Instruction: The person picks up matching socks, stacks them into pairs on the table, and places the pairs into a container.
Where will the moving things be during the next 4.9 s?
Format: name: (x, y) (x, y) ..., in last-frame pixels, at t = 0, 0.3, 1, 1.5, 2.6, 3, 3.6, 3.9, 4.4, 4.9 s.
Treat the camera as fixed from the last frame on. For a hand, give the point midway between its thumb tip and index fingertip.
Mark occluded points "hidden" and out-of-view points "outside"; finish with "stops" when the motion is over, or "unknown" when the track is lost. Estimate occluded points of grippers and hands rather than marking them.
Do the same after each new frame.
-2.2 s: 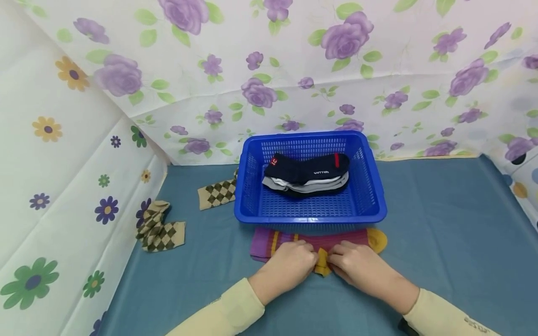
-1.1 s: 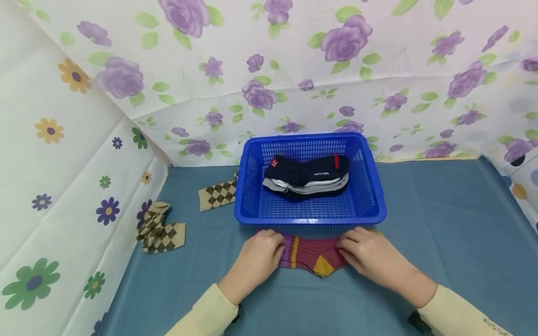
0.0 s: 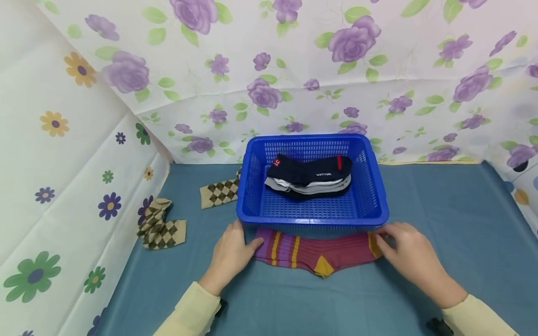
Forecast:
maroon and purple striped sock pair: (318, 253) (318, 253) (318, 253) (318, 255) (321, 265) (321, 256) (318, 225) (314, 203) (310, 161) (309, 165)
left hand: (251, 229) (254, 228) (258, 240) (264, 241) (268, 250) (261, 238) (256, 210) (251, 192) (258, 156) (265, 157)
right hand: (369, 235) (369, 228) (365, 238) (363, 243) (370, 251) (379, 250) (383, 223) (375, 200) (356, 155) (347, 156)

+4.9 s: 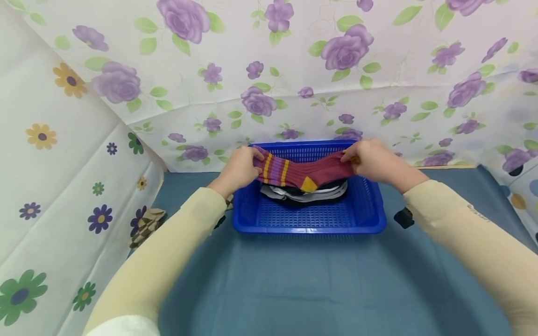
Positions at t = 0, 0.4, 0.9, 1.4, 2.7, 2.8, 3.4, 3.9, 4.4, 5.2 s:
beige argyle sock: (219, 203) (219, 203) (219, 203) (219, 203) (219, 203) (219, 203) (219, 203) (219, 203) (222, 198) (226, 235)
left hand: (260, 165) (261, 168) (263, 171) (267, 177) (289, 230) (291, 239) (277, 257) (225, 214) (231, 193) (233, 241)
right hand: (343, 163) (339, 167) (335, 164) (334, 177) (343, 236) (341, 245) (336, 261) (340, 263) (340, 261) (336, 264)

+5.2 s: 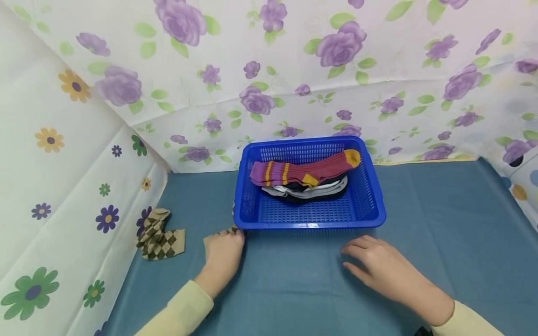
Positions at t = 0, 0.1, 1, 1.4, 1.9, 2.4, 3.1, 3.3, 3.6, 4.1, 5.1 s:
beige argyle sock: (229, 231) (247, 236) (316, 256) (322, 255) (323, 251) (320, 256) (318, 260) (321, 264) (320, 265) (318, 261) (317, 261)
left hand: (236, 238) (244, 248) (310, 248) (310, 248) (284, 250) (263, 247) (252, 243) (257, 249) (260, 248) (261, 246) (272, 251)
right hand: (337, 258) (336, 258) (320, 252) (329, 261) (348, 255) (358, 255) (368, 251) (367, 254) (362, 257) (363, 243) (357, 255)

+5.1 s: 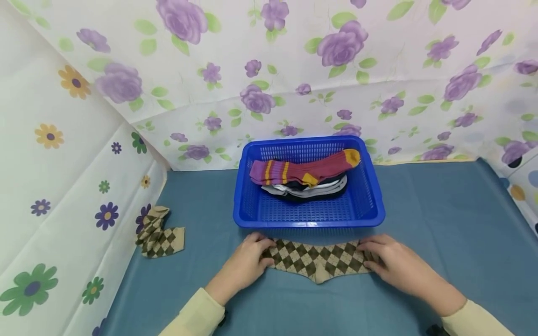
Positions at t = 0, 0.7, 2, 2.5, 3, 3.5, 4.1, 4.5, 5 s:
beige argyle sock: (156, 236) (159, 230) (199, 241) (239, 264) (288, 263) (313, 249) (320, 253) (313, 240) (313, 231)
left hand: (271, 249) (175, 215) (199, 229) (246, 241) (297, 245) (316, 230) (321, 234) (313, 236) (301, 237)
right hand: (356, 254) (366, 241) (359, 246) (348, 248) (328, 246) (320, 223) (327, 227) (337, 217) (343, 217)

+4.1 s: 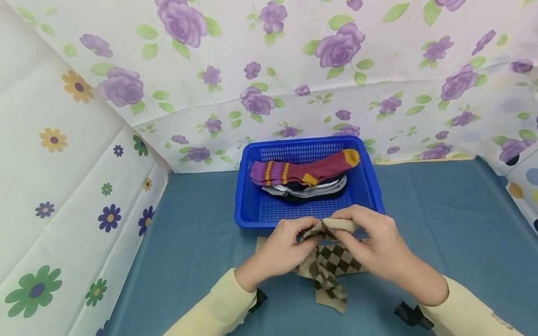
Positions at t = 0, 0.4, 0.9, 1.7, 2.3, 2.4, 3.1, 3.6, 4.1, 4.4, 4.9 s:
beige argyle sock: (320, 250) (313, 238) (313, 230) (322, 246) (331, 241) (331, 237) (314, 229) (318, 254) (319, 259) stops
left hand: (321, 233) (314, 235) (302, 236) (326, 231) (309, 255) (299, 252) (258, 227) (255, 239) (253, 248) (252, 248) (255, 244)
right hand: (327, 225) (337, 216) (343, 216) (324, 234) (353, 218) (361, 215) (371, 224) (368, 246) (360, 248) stops

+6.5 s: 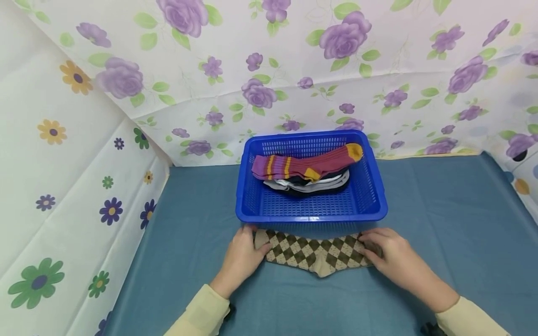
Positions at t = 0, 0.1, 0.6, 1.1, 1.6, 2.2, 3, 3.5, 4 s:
beige argyle sock: (318, 254) (317, 254) (318, 255) (321, 258) (323, 257) (319, 202) (309, 161) stops
left hand: (262, 233) (262, 232) (266, 236) (264, 240) (262, 241) (255, 194) (258, 155) (258, 148) (265, 159)
right hand: (354, 244) (355, 241) (360, 242) (366, 248) (370, 245) (371, 187) (347, 150) (339, 151) (340, 152)

